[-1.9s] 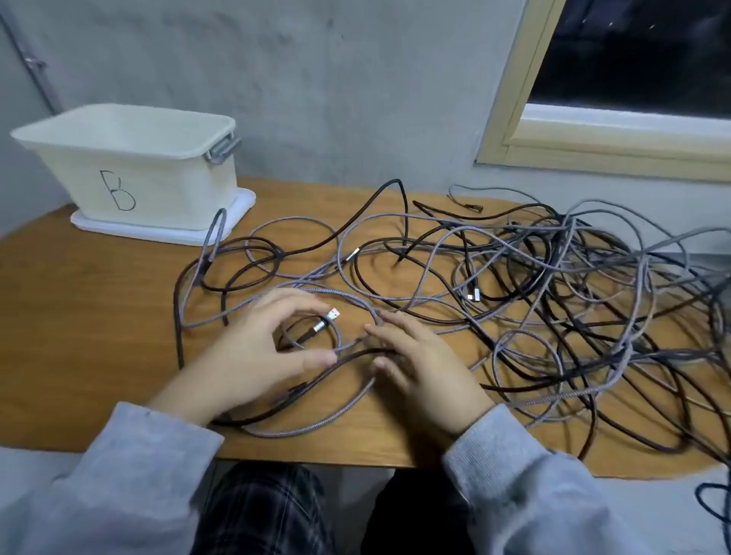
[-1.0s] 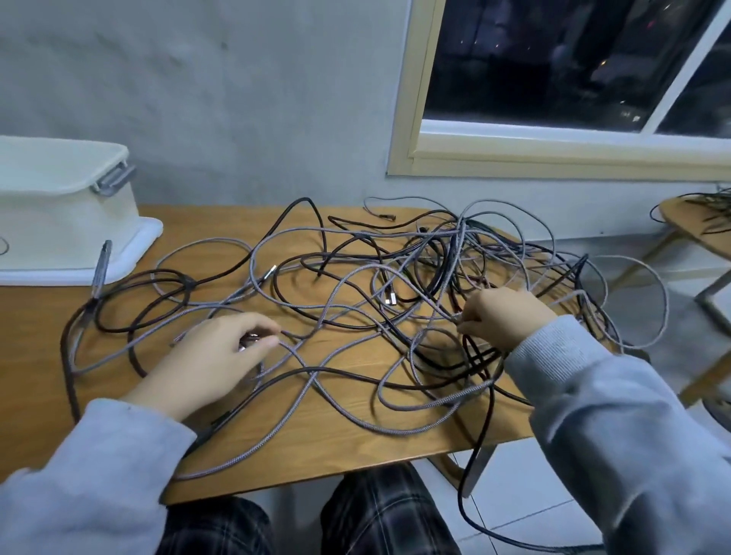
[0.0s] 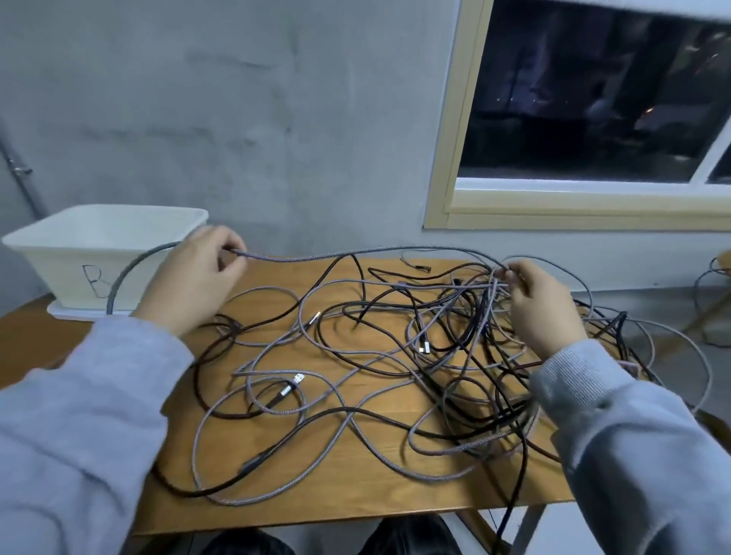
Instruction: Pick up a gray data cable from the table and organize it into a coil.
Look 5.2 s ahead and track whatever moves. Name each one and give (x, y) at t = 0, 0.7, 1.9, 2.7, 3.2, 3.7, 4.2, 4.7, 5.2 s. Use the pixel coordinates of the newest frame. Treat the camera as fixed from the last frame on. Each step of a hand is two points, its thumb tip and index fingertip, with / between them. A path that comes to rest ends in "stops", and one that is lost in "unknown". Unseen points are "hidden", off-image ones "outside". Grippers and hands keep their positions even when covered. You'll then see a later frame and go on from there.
gray braided data cable: (365, 251) (508, 140) (307, 252) (314, 254) (387, 308) (436, 359) (462, 400) (434, 420) (409, 436)
left hand: (240, 256)/(245, 255) (419, 237)/(436, 253) (210, 246)/(213, 249) (301, 247)/(289, 261) unknown
right hand: (508, 271)/(498, 270) (457, 302)/(472, 267) (404, 280)/(417, 297) (390, 307)/(402, 240) (447, 351)/(442, 303) (539, 364)/(543, 347) (542, 298)/(542, 296) unknown

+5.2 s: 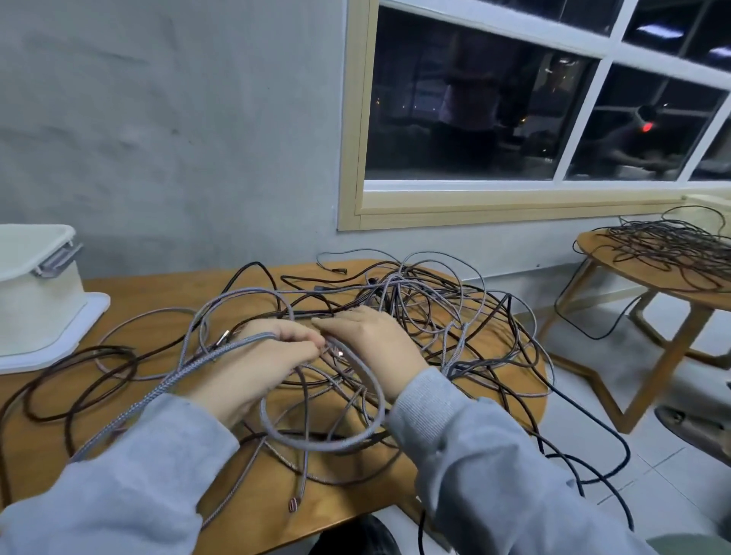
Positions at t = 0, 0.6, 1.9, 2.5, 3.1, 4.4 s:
gray braided data cable: (326, 446) (242, 339) (179, 369) (247, 355) (114, 268) (148, 219)
left hand: (316, 343)/(325, 348) (281, 329)/(298, 333) (128, 267)/(180, 295) (214, 406)/(237, 391) outside (65, 238)/(98, 244)
right hand: (332, 339)/(317, 318) (435, 323)/(422, 303) (231, 406)/(188, 341) (273, 317)/(271, 313) (240, 323)/(243, 314) (257, 260)/(258, 267)

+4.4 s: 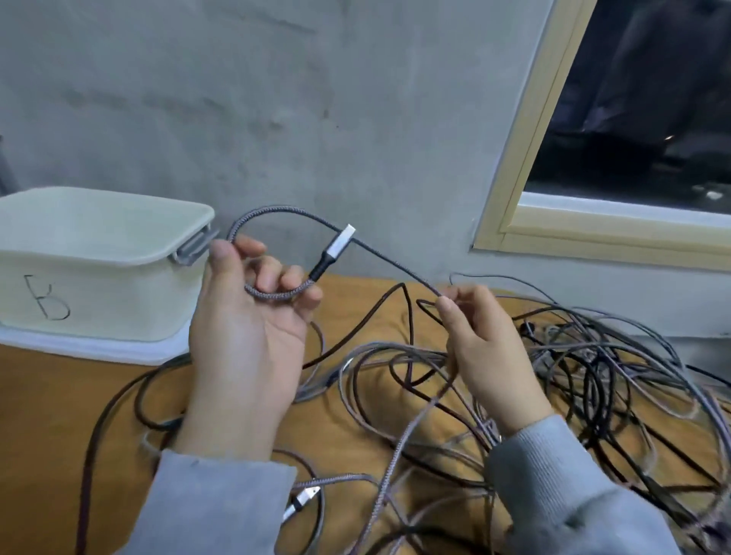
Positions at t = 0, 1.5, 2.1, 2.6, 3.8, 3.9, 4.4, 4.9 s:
gray braided data cable: (320, 220) (371, 410) (375, 291) (390, 280) (382, 286) (384, 285) (381, 281) (388, 278)
left hand: (218, 234)/(258, 251) (389, 301)/(398, 292) (326, 276)/(343, 276) (349, 268)/(353, 248) (355, 279)/(365, 288) (345, 278)/(363, 282) (325, 276)/(346, 271) (340, 277)/(360, 277)
right hand: (438, 296)/(439, 307) (385, 308)/(371, 309) (420, 289)/(414, 298) (393, 289)/(391, 318) (396, 296)/(390, 313) (400, 294)/(389, 307) (422, 282)/(400, 298) (428, 275)/(415, 298)

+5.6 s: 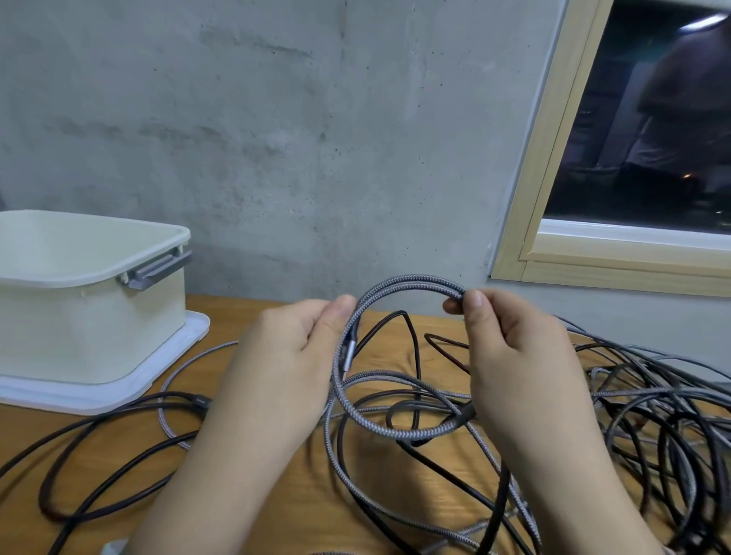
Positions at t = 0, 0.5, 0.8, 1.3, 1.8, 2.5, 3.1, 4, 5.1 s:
gray braided data cable: (400, 283) (392, 280) (390, 287) (387, 278) (385, 310) (383, 311) (353, 299) (381, 280) hidden
left hand: (367, 281)/(354, 335) (391, 304)/(377, 304) (357, 316)/(353, 304) (310, 265)/(313, 277) (339, 301)/(314, 325) (333, 309)/(334, 321) (262, 277)/(289, 306) (310, 256)/(327, 303) unknown
right hand: (468, 283)/(441, 303) (454, 299)/(438, 329) (450, 304)/(441, 327) (448, 302)/(438, 329) (425, 313)/(413, 304) (438, 315)/(425, 333) (410, 328)/(414, 343) (414, 331)/(413, 329) unknown

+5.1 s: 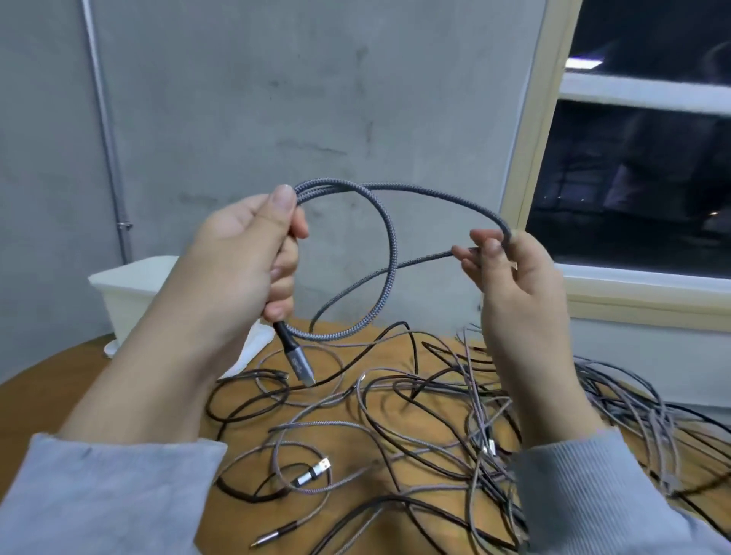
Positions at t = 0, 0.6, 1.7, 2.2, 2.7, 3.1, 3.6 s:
gray braided data cable: (365, 190) (393, 256) (463, 288) (479, 289) (428, 231) (411, 252) (395, 279)
left hand: (286, 182)/(297, 229) (311, 256)/(327, 296) (379, 300)/(403, 336) (395, 308)/(423, 358) (388, 249)/(416, 282) (379, 260)/(400, 284) (346, 281)/(367, 299)
right hand: (491, 236)/(471, 232) (646, 268)/(641, 277) outside outside (599, 214)/(586, 164) (501, 263)/(517, 219) (437, 301)/(439, 301)

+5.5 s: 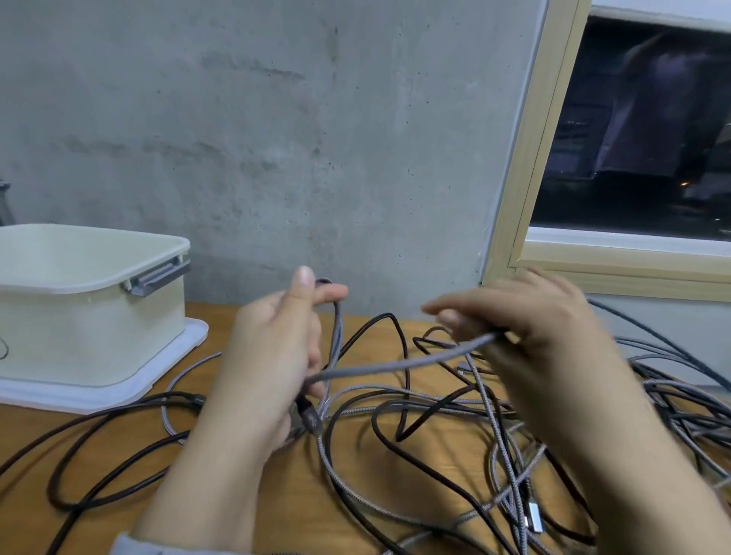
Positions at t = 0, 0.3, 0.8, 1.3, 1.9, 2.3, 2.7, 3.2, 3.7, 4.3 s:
gray braided data cable: (343, 371) (352, 425) (392, 317) (385, 312) (415, 303) (407, 293) (407, 303) (411, 315) (423, 291) (320, 279)
left hand: (307, 262)/(357, 299) (328, 280)/(366, 310) (372, 283)/(405, 349) (361, 278)/(352, 340) (393, 291)/(418, 284) (373, 298)/(397, 264) (369, 299)/(400, 280) (372, 306)/(410, 298) (403, 281)/(434, 272) (256, 262)/(275, 252)
right hand: (441, 312)/(417, 310) (404, 434)/(407, 381) (419, 302)/(418, 338) (417, 303)/(395, 303) (458, 288)/(440, 341) (433, 297)/(414, 296) (456, 303)/(458, 319) (438, 314)/(445, 336) (452, 286)/(438, 324) (466, 332)/(467, 339)

